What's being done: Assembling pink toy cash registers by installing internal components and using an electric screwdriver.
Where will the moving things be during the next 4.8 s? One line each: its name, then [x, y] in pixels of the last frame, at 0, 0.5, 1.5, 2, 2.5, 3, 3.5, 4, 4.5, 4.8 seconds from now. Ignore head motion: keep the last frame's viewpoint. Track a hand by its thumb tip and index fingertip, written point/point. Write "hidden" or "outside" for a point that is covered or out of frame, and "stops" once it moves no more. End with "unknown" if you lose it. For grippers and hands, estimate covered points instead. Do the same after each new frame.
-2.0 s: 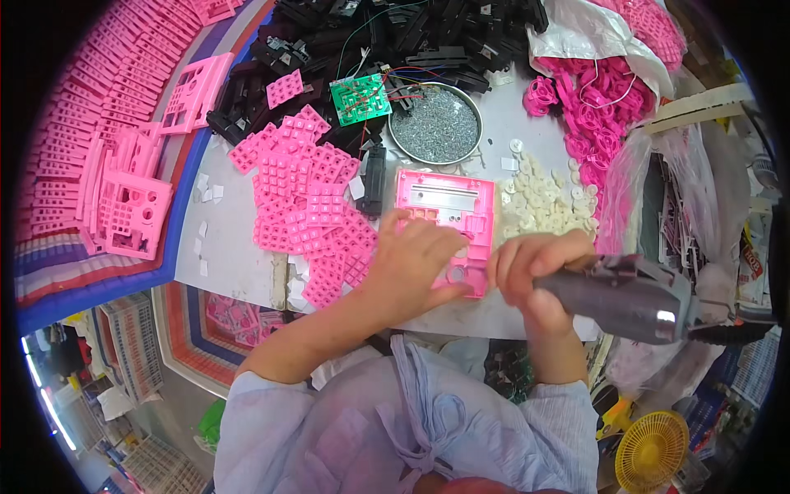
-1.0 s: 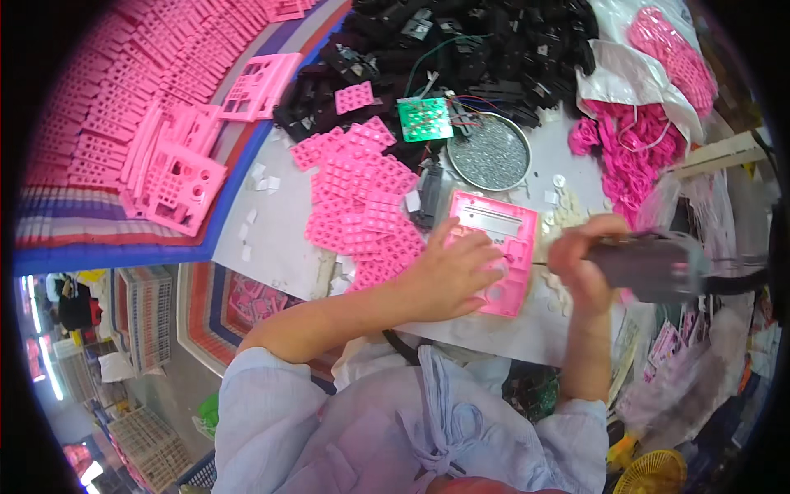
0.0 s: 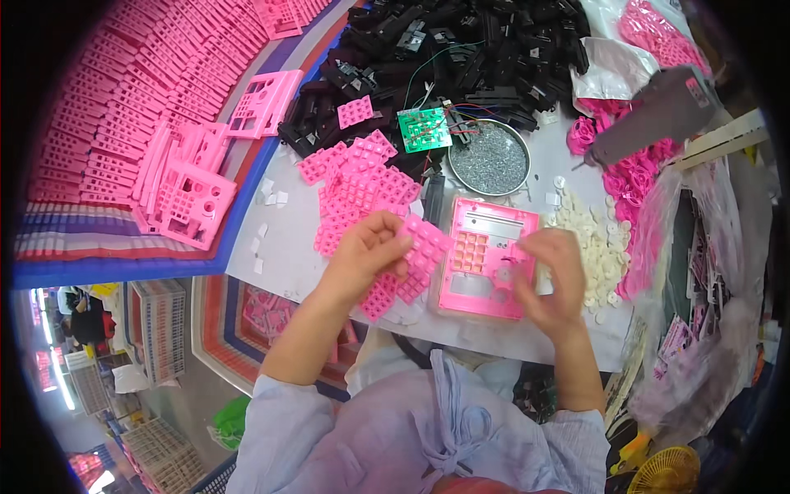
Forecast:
pink keypad button sheet: [423, 248] [472, 309] [469, 267] [468, 249] stops
green and brown circuit board with wires: [425, 130] [425, 130] [425, 130] [439, 113] [472, 223] [456, 245] [470, 270] [459, 291] [502, 257] [434, 264]
small white tape tag: hidden hidden hidden hidden [558, 202] [553, 281] [545, 302] [541, 304] [579, 294] [535, 296]
left hand: [407, 240]/[404, 234] [430, 274]/[432, 258] [393, 127]/[380, 127] [424, 116]/[415, 115] [414, 245]/[401, 219] [430, 262]/[444, 242] [441, 289]/[445, 275] [430, 293]/[448, 279] [390, 275]/[396, 256] [432, 276]/[434, 247]
right hand: [522, 269]/[524, 243] [481, 302]/[481, 288] [450, 321]/[464, 249] [462, 308]/[461, 249] [501, 207]/[473, 198] [480, 245]/[467, 230] [481, 283]/[485, 273] [476, 299]/[474, 284] [515, 270]/[521, 237] [460, 290]/[459, 243]

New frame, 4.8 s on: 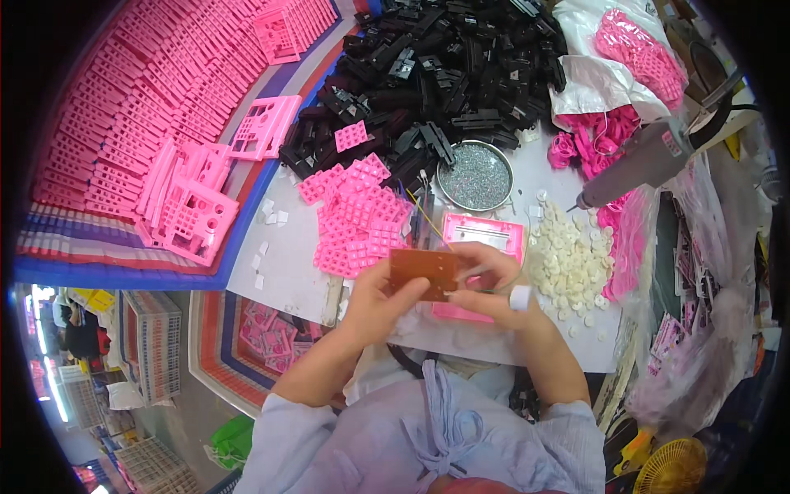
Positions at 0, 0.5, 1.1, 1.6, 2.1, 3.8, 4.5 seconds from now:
green and brown circuit board with wires: [425, 274] [412, 264] [409, 271] [394, 279] [442, 305] [462, 262] [463, 261]
small white tape tag: [520, 298] [507, 256] [482, 239] hidden hidden hidden hidden
left hand: [423, 285]/[424, 258] [408, 264]/[419, 245] [394, 276]/[425, 251] [391, 289]/[410, 268] [437, 310]/[451, 300] [456, 313]/[456, 280] [476, 186]/[471, 183]
right hand: [449, 296]/[447, 253] [499, 263]/[499, 258] [477, 237]/[471, 237] [450, 276]/[439, 270] [573, 328]/[588, 291] [479, 254]/[480, 219] [459, 304]/[464, 266]

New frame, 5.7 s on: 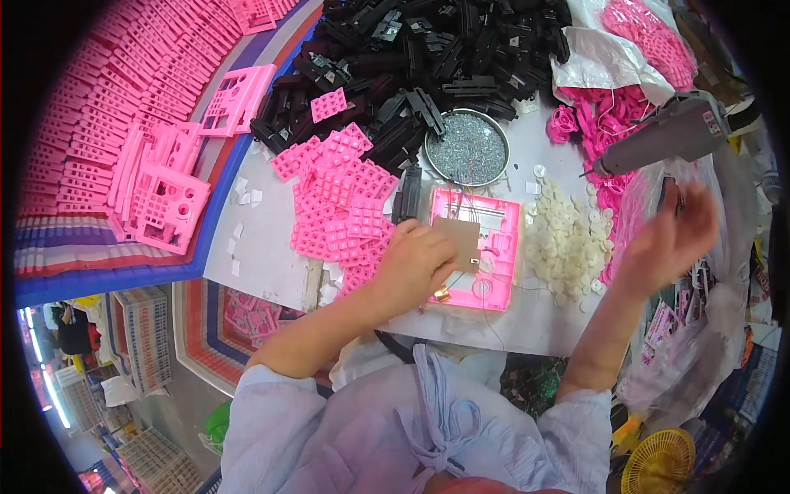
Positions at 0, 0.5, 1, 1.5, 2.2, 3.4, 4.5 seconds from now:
gray electric screwdriver: [667, 135] [582, 246] [560, 247] [561, 223] [640, 211] [624, 211] [586, 290]
left hand: [451, 266]/[448, 258] [455, 264]/[456, 258] [457, 265]/[457, 255] [454, 262]/[460, 250] [476, 149]/[472, 144] [483, 206]/[471, 203] [464, 302]/[455, 289]
right hand: [591, 209]/[627, 155] [500, 253]/[506, 229] [489, 260]/[496, 239] [486, 224]/[496, 214] [572, 206]/[576, 177] [555, 213]/[563, 185] [489, 304]/[503, 276]

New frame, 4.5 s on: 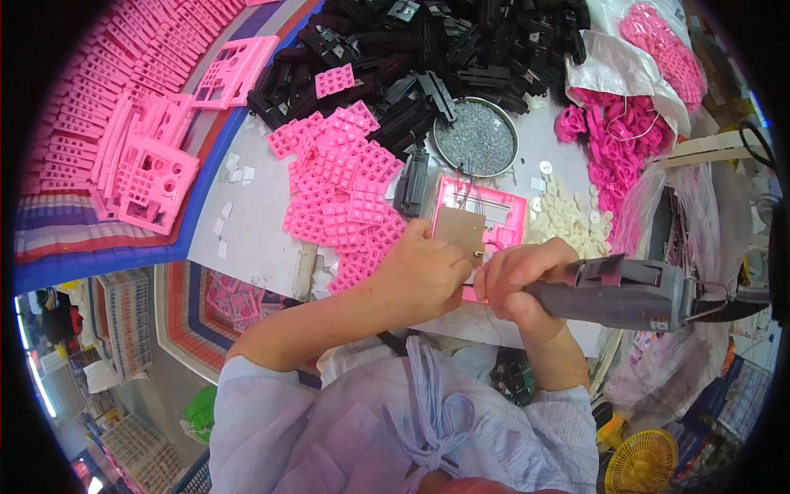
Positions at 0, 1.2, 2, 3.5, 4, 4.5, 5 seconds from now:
gray electric screwdriver: [607, 296] [592, 247] [527, 215] [544, 275] [622, 227] [632, 85] [632, 85]
left hand: [465, 296]/[457, 282] [446, 282]/[443, 271] [446, 287]/[441, 276] [444, 284]/[445, 252] [428, 308]/[416, 287] [399, 229]/[393, 219] [441, 273]/[441, 264]
right hand: [503, 304]/[520, 275] [498, 240]/[512, 216] [440, 209]/[451, 201] [455, 266]/[470, 251] [532, 237]/[567, 179] [450, 286]/[452, 279] [457, 267]/[461, 262]

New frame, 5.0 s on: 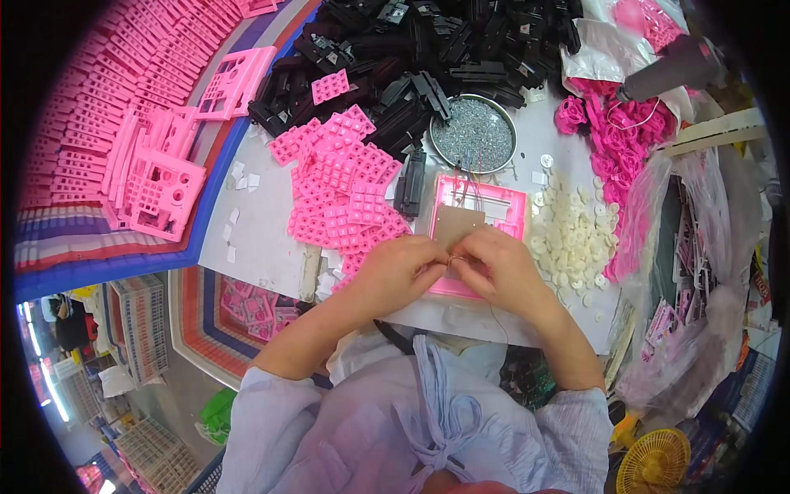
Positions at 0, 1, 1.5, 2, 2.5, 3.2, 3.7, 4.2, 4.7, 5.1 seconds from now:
left hand: [442, 271]/[442, 262] [441, 268]/[444, 260] [437, 269]/[439, 257] [441, 270]/[441, 263] [443, 268]/[444, 262] [448, 267]/[455, 255] [426, 253]/[425, 209] [420, 231]/[432, 222] [440, 236]/[451, 223] [457, 259]/[469, 240]
right hand: [458, 264]/[462, 259] [462, 263]/[466, 259] [464, 265]/[467, 259] [461, 264]/[466, 255] [461, 276]/[464, 267] [457, 282]/[459, 277] [463, 297]/[453, 279] [457, 291]/[448, 263] [456, 300]/[449, 272] [459, 295]/[456, 268]

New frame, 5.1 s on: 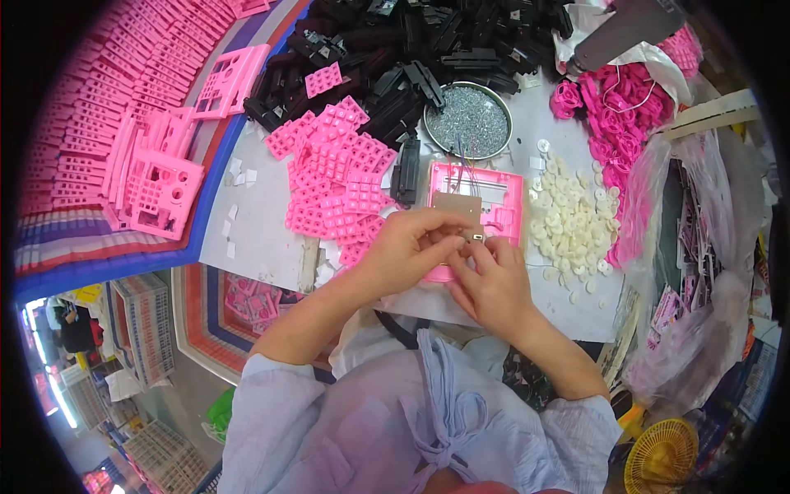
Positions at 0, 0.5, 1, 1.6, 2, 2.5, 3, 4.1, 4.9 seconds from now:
left hand: [455, 246]/[466, 227] [472, 265]/[483, 242] [499, 256]/[506, 243] [468, 296]/[480, 286] [464, 305]/[491, 285] [471, 312]/[494, 293] [504, 334]/[512, 328] [472, 182]/[467, 177] [466, 196]/[474, 176]
right hand: [459, 283]/[454, 256] [488, 275]/[489, 261] [490, 298]/[493, 290] [500, 289]/[504, 283] [504, 305]/[502, 286] [478, 186]/[491, 183] [488, 188]/[491, 189] [504, 189]/[491, 155] [495, 200]/[495, 192]

